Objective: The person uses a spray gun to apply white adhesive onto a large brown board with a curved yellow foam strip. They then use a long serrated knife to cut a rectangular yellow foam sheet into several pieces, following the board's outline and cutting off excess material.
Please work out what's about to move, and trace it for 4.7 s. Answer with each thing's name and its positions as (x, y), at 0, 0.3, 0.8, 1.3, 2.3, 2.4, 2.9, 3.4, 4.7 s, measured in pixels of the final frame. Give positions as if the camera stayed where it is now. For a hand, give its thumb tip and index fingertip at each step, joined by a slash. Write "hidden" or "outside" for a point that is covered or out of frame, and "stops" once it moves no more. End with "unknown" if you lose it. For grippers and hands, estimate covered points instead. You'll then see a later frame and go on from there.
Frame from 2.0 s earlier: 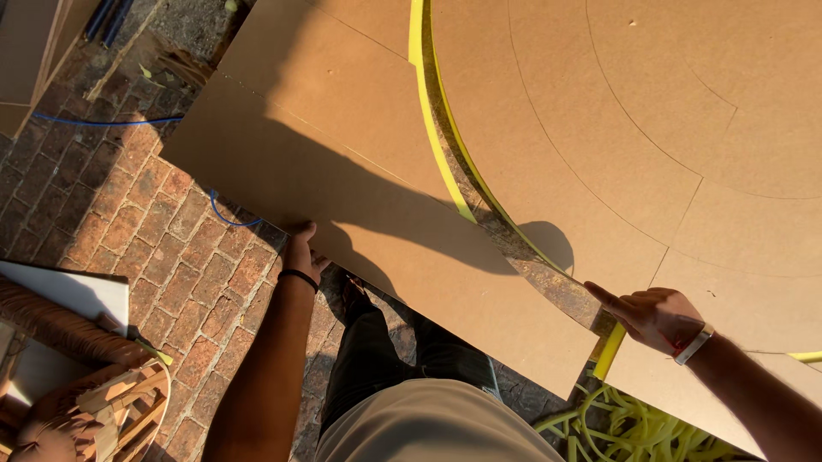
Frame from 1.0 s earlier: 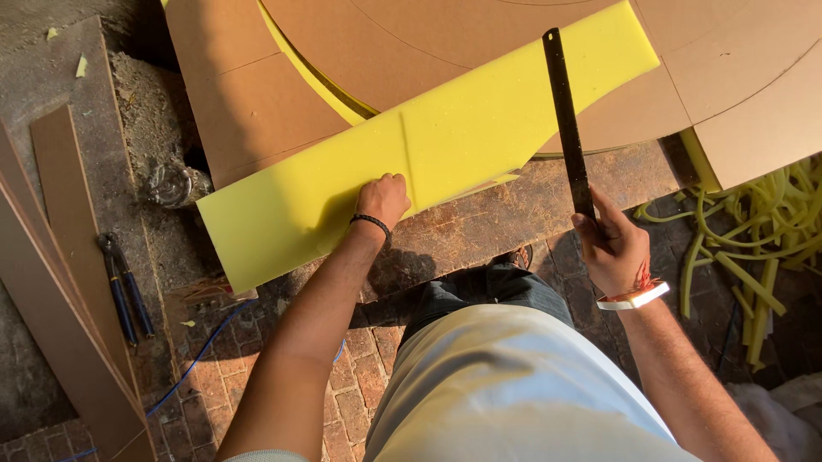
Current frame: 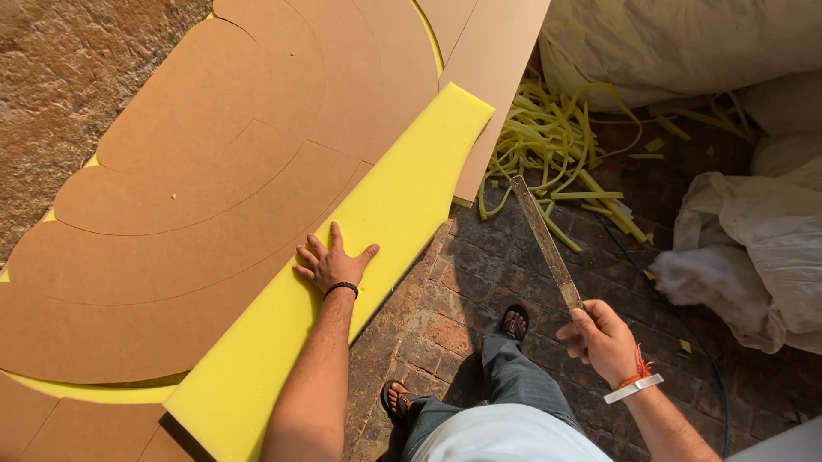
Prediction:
long serrated metal blade: (547, 246) (577, 187) (540, 147) (463, 155) (451, 172) (467, 194) (519, 154) (534, 173) (507, 122)
long yellow foam panel with board backing: (344, 269) (353, 240) (377, 216) (368, 213) (348, 230) (343, 241) (320, 266) (408, 211) (439, 172)
short yellow foam strip: hidden hidden hidden hidden (456, 159) (456, 159) (580, 94) hidden hidden
left hand: (378, 249)/(331, 224) (378, 225)/(343, 194) (484, 164)/(467, 127) (452, 183)/(423, 163) (448, 190)/(422, 168) (445, 193)/(421, 171) (413, 231)/(393, 197) (479, 162)/(452, 136) (478, 136)/(451, 110)
right hand: (577, 313)/(571, 316) (605, 237)/(597, 246) (571, 186)/(566, 194) (487, 179)/(486, 190) (494, 221)/(494, 230) (501, 231)/(502, 240) (529, 194)/(519, 202) (530, 221)/(519, 227) (506, 164)/(498, 171)

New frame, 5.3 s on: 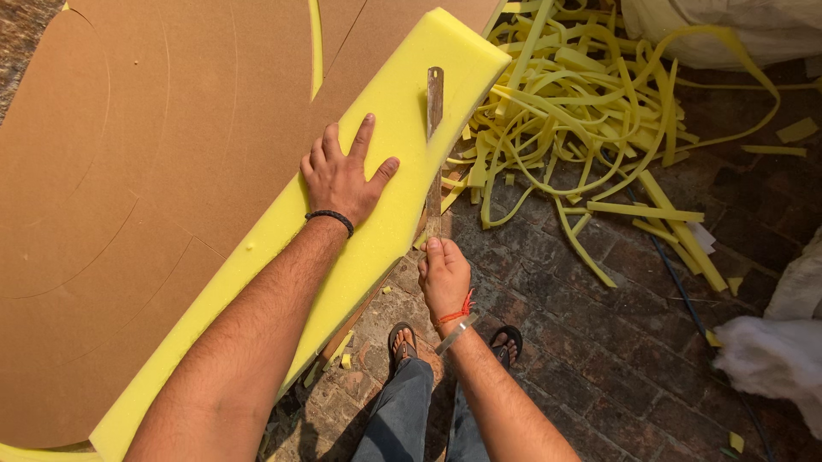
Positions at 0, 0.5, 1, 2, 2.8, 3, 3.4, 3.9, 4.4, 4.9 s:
long serrated metal blade: (434, 154) (417, 192) (400, 295) (415, 227) (380, 297) (386, 236) (376, 284) (355, 299) (307, 408) (444, 400)
long yellow foam panel with board backing: (327, 244) (331, 251) (321, 275) (341, 251) (356, 214) (332, 240) (346, 218) (331, 236) (333, 224) (341, 227)
long yellow foam strip: hidden hidden hidden hidden hidden hidden hidden (382, 264) (382, 264) (541, 372)
left hand: (395, 163)/(366, 119) (389, 150)/(372, 111) (366, 177)/(341, 109) (379, 217)/(359, 163) (380, 165)/(371, 124) (331, 287)/(328, 232) (340, 262)/(344, 222) (333, 234)/(344, 202) (336, 222)/(343, 194) (361, 286)/(338, 241)
right hand: (432, 254)/(421, 263) (414, 298)/(402, 310) (389, 365)/(378, 375) (404, 293)/(391, 303) (370, 363)/(358, 375) (379, 344)/(369, 352) (366, 371)/(356, 379) (337, 402)/(327, 413) outside outside

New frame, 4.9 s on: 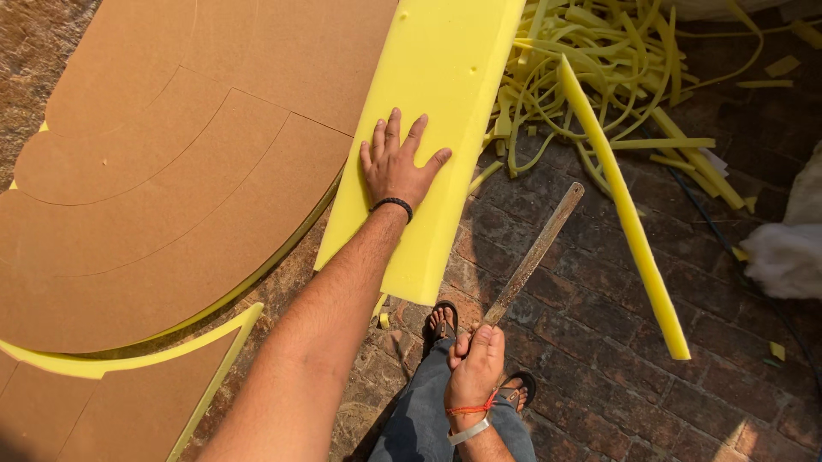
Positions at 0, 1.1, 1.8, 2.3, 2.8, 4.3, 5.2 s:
long serrated metal blade: (534, 254) (520, 116) (480, 216) (472, 190) (564, 145) outside (489, 72)
long yellow foam panel with board backing: (430, 96) (306, 114) (311, 112) (308, 111) (319, 141) (425, 87) (421, 98)
long yellow foam strip: (625, 212) (589, 281) stops
short yellow foam strip: hidden hidden hidden (489, 164) (537, 176) (526, 180) (526, 180)
left hand: (449, 153)/(422, 119) (435, 128)/(411, 89) (436, 125)/(410, 87) (438, 121)/(411, 83) (478, 132)/(444, 92) (470, 20)/outside (460, 7)/outside
right hand: (485, 327)/(469, 333) (505, 198)/(491, 207) (470, 275)/(457, 287) (458, 285)/(445, 298) (498, 233)/(485, 239) (533, 30)/(519, 43) (492, 114)/(483, 129)

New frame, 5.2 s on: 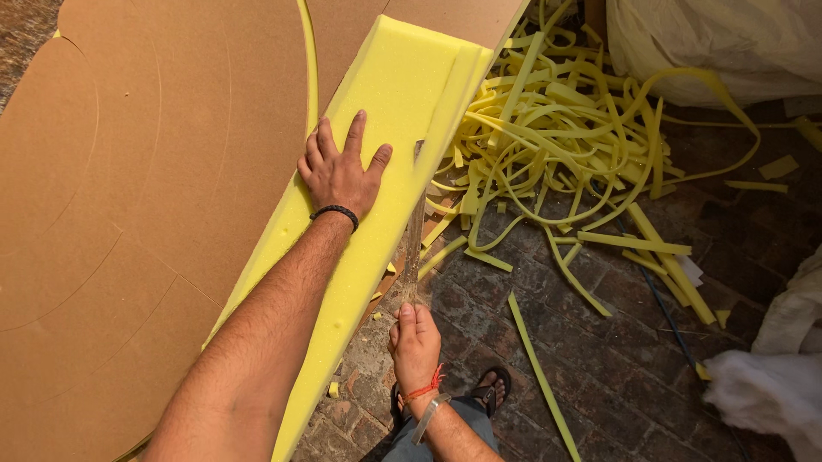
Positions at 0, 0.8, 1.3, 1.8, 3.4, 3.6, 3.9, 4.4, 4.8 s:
long serrated metal blade: (415, 225) (371, 312) (372, 305) (375, 321) (328, 375) (324, 362) (307, 415) (519, 376) (514, 383)
long yellow foam panel with board backing: (340, 244) (346, 249) (322, 294) (339, 256) hidden hidden (351, 259) (362, 233) (365, 213)
long yellow foam strip: hidden hidden hidden hidden (363, 292) (363, 292) (363, 292) (513, 250) (545, 327)
left hand: (387, 149)/(358, 115) (357, 113)/(353, 89) (342, 254)/(334, 214) (367, 164)/(369, 125) unknown
right hand: (413, 276)/(402, 289) (365, 382)/(356, 394) (363, 377)/(353, 387) (361, 388)/(352, 401) outside outside outside (510, 461)/outside outside

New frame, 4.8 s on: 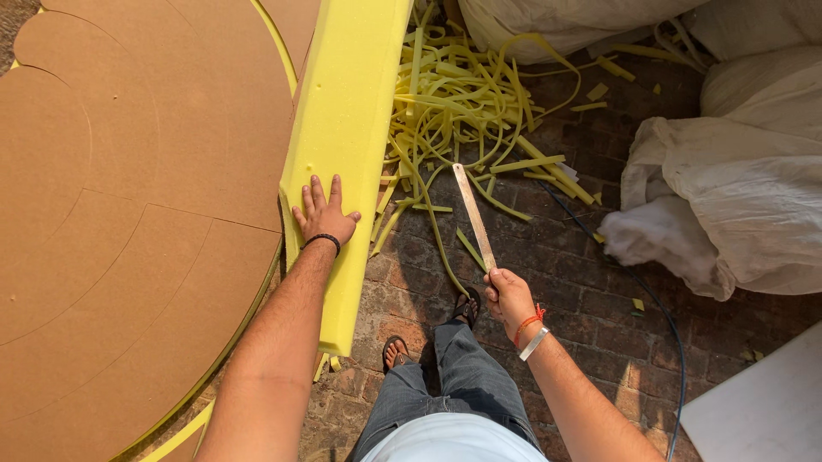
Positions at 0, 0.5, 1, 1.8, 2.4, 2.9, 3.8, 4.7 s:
long serrated metal blade: (474, 218) (488, 185) (480, 181) (624, 311) outside outside outside (458, 322)
long yellow foam panel with board backing: (340, 148) (335, 155) (337, 164) (375, 108) (508, 300) (566, 395) (572, 346) (536, 290)
left hand: (356, 214)/(335, 178) (350, 236)/(327, 204) (321, 304)/(283, 305) (328, 255)/(320, 272) (501, 338)/(474, 339) (597, 447)/(571, 418) (600, 417)/(605, 402) (288, 452)/(274, 438)
right hand: (495, 269)/(489, 281) (515, 231)/(511, 243) (508, 226)/(505, 240) (620, 368)/(606, 374) outside outside outside (494, 379)/(496, 390)

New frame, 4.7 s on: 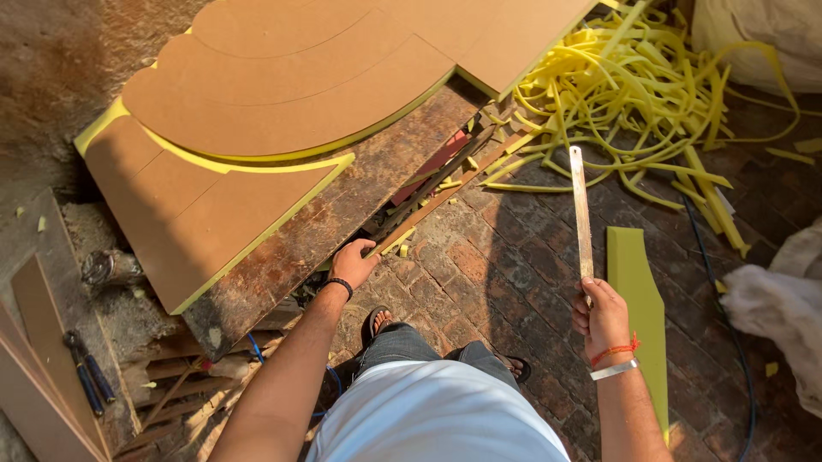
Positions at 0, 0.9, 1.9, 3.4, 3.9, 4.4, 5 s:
long serrated metal blade: (582, 214) (353, 188) (217, 201) (276, 183) (335, 153) (352, 175) (310, 207)
triangular foam-backed board piece: (218, 225) (227, 223) (222, 262) (251, 253) (239, 256) (258, 261) (234, 257)
foam-backed board piece with concave edge: (135, 171) (100, 166) (124, 194) (177, 214) stops
left hand: (376, 257)/(369, 244) (251, 243)/(251, 240) (236, 250)/(206, 255) (239, 256)/(211, 263) (263, 215)/(240, 203) (294, 219)/(272, 209) (347, 242)/(290, 232)
right hand: (585, 281)/(581, 291) (378, 237)/(372, 247) (264, 192)/(262, 187) (315, 125)/(288, 146) (380, 165)/(368, 151) (396, 204)/(389, 188) (347, 215)/(330, 204)

